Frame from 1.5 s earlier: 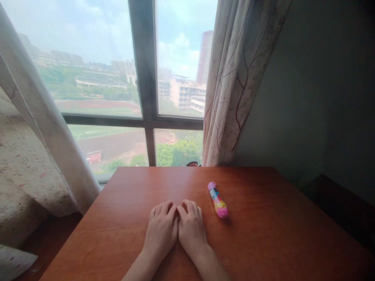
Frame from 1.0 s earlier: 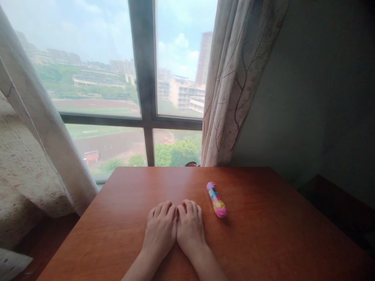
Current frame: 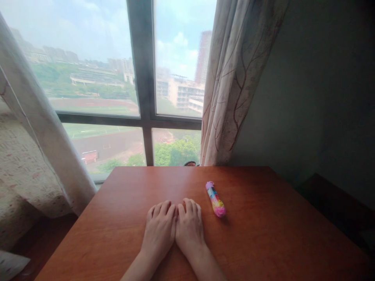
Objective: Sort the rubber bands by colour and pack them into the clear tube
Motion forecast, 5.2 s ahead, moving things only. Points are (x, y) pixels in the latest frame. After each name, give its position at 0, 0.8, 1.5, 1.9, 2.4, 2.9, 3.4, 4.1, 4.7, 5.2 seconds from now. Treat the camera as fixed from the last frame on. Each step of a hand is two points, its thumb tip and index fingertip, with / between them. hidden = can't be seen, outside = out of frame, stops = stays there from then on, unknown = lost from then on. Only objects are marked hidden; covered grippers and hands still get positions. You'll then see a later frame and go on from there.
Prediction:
clear plastic tube: (216, 201) (216, 201) (216, 201) (216, 201) (216, 201) (202, 200) (177, 213) (183, 218) (181, 211) (175, 207)
pink tube cap: (210, 185) (210, 185) (210, 185) (210, 185) (210, 185) (197, 187) (186, 196) hidden hidden (197, 206)
bunch of coloured rubber bands: (216, 201) (216, 201) (216, 201) (216, 201) (216, 201) (202, 200) (176, 213) (182, 218) (180, 211) (175, 207)
left hand: (173, 216)/(177, 209) (172, 218)/(178, 207) (172, 217)/(177, 210) (173, 217)/(177, 209) (172, 219)/(176, 209) (172, 221)/(177, 206) (174, 226)/(181, 202) (181, 218)/(181, 212) (175, 213)/(172, 196) (170, 203)/(168, 203)
right hand: (180, 215)/(177, 209) (180, 216)/(176, 208) (181, 215)/(176, 210) (180, 215)/(176, 212) (188, 212)/(183, 205) (202, 203)/(202, 191) (192, 201)/(190, 193) (196, 201)/(200, 217) (196, 198)/(196, 212) (190, 203)/(190, 204)

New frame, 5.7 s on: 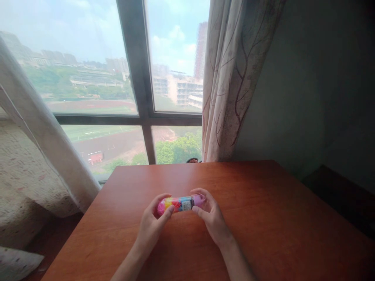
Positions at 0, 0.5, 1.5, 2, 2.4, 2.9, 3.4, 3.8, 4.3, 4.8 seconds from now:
clear plastic tube: (176, 205) (176, 206) (180, 209) (175, 205) (169, 202) (163, 203) (133, 200) (109, 198) (111, 202) (115, 193)
pink tube cap: (199, 201) (199, 204) (201, 204) (198, 203) (198, 200) (195, 204) (159, 189) (145, 188) stops
bunch of coloured rubber bands: (176, 205) (175, 206) (179, 209) (174, 205) (168, 202) (161, 204) (132, 201) (108, 199) (110, 202) (115, 193)
left hand: (174, 205)/(171, 197) (174, 205)/(171, 198) (176, 211)/(174, 194) (168, 201)/(171, 201) (159, 196)/(163, 205) (152, 197)/(156, 197) unknown
right hand: (194, 207)/(195, 192) (194, 211)/(196, 192) (196, 199)/(196, 207) (194, 203)/(192, 200) (194, 206)/(197, 196) (201, 200)/(194, 195) (156, 194)/(156, 187) (144, 194)/(140, 183) (135, 208)/(134, 204) (141, 207)/(138, 208)

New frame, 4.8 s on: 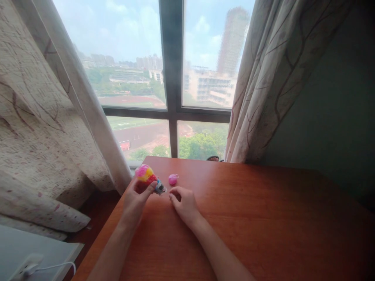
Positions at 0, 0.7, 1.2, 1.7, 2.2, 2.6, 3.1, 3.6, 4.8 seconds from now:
right hand: (170, 196)/(167, 196) (168, 200)/(168, 188) (172, 192)/(169, 185) (165, 195)/(160, 191) (167, 194)/(165, 193) (176, 197)/(172, 195) (175, 197)/(170, 194) (169, 203)/(161, 191) (164, 193)/(160, 187)

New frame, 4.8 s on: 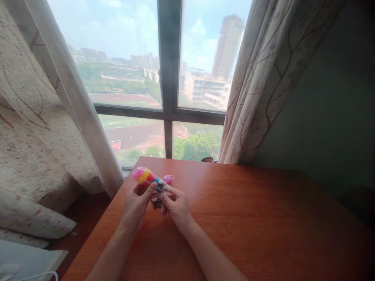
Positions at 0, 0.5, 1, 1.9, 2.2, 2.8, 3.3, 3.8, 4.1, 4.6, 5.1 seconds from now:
clear plastic tube: (149, 180) (146, 179) (150, 179) (147, 181) (140, 177) (145, 180) (140, 186) (134, 188) (131, 189) (138, 189) (136, 188)
bunch of coloured rubber bands: (148, 179) (145, 178) (149, 177) (146, 179) (139, 176) (143, 178) (139, 185) (133, 187) (130, 188) (137, 189) (135, 187)
left hand: (156, 184)/(154, 181) (152, 182)/(148, 179) (158, 187)/(154, 182) (158, 192)/(151, 181) (151, 185)/(146, 179) (152, 184)/(149, 182) (148, 190)/(144, 187) unknown
right hand: (159, 194)/(155, 188) (161, 193)/(163, 192) (160, 193)/(158, 196) (160, 199)/(157, 197) (160, 195)/(157, 195) (155, 198)/(150, 195) (152, 202)/(153, 201) (159, 204)/(156, 199) (161, 202)/(156, 200) (156, 215)/(146, 197) (148, 206)/(144, 201)

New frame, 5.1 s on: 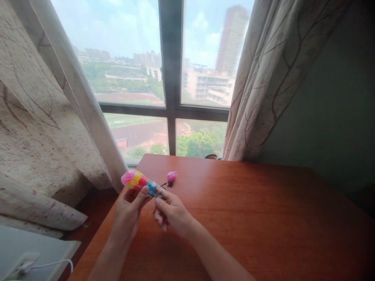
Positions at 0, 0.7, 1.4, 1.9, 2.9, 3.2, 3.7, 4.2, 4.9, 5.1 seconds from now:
clear plastic tube: (141, 183) (138, 182) (143, 184) (143, 184) (154, 188) (150, 183) (147, 174) (147, 174) (158, 180) (150, 180)
bunch of coloured rubber bands: (140, 183) (137, 181) (141, 182) (141, 183) (153, 185) (150, 182) (149, 173) (167, 203) stops
left hand: (149, 187)/(145, 184) (150, 187)/(144, 183) (153, 188)/(148, 184) (154, 190)/(148, 185) (157, 191)/(158, 188) (158, 188)/(154, 187) (157, 179)/(152, 176) (158, 180)/(152, 176) (164, 186)/(162, 184) (158, 184)/(153, 182)
right hand: (153, 201)/(149, 196) (172, 195)/(168, 185) (176, 199)/(170, 198) (176, 205)/(169, 209) (166, 215)/(158, 196) (155, 218)/(155, 192) (165, 205)/(162, 188) (171, 200)/(167, 189) (159, 215)/(160, 188) (161, 212)/(157, 190)

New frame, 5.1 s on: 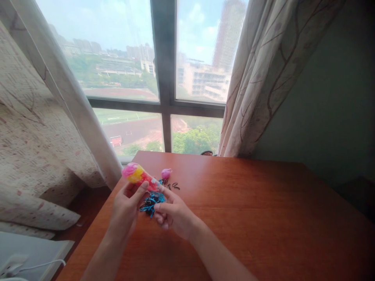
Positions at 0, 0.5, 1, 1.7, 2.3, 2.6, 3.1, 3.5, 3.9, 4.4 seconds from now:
clear plastic tube: (141, 178) (128, 174) (137, 170) (153, 178) (145, 174) (138, 170) (122, 178) (132, 184) (137, 174) (156, 178)
left hand: (149, 183)/(144, 180) (142, 182)/(134, 175) (152, 182)/(143, 173) (158, 183)/(158, 181) (155, 180)/(151, 175) (151, 176)/(144, 171) (140, 187)/(129, 181) (147, 195)/(138, 184) (148, 180)/(143, 176) (165, 186)/(162, 179)
right hand: (152, 211)/(149, 189) (169, 194)/(164, 189) (170, 192)/(165, 190) (162, 211)/(156, 186) (156, 208)/(153, 187) (158, 203)/(158, 184) (170, 194)/(165, 183) (167, 197)/(161, 188) (165, 199)/(158, 191) (154, 214)/(155, 186)

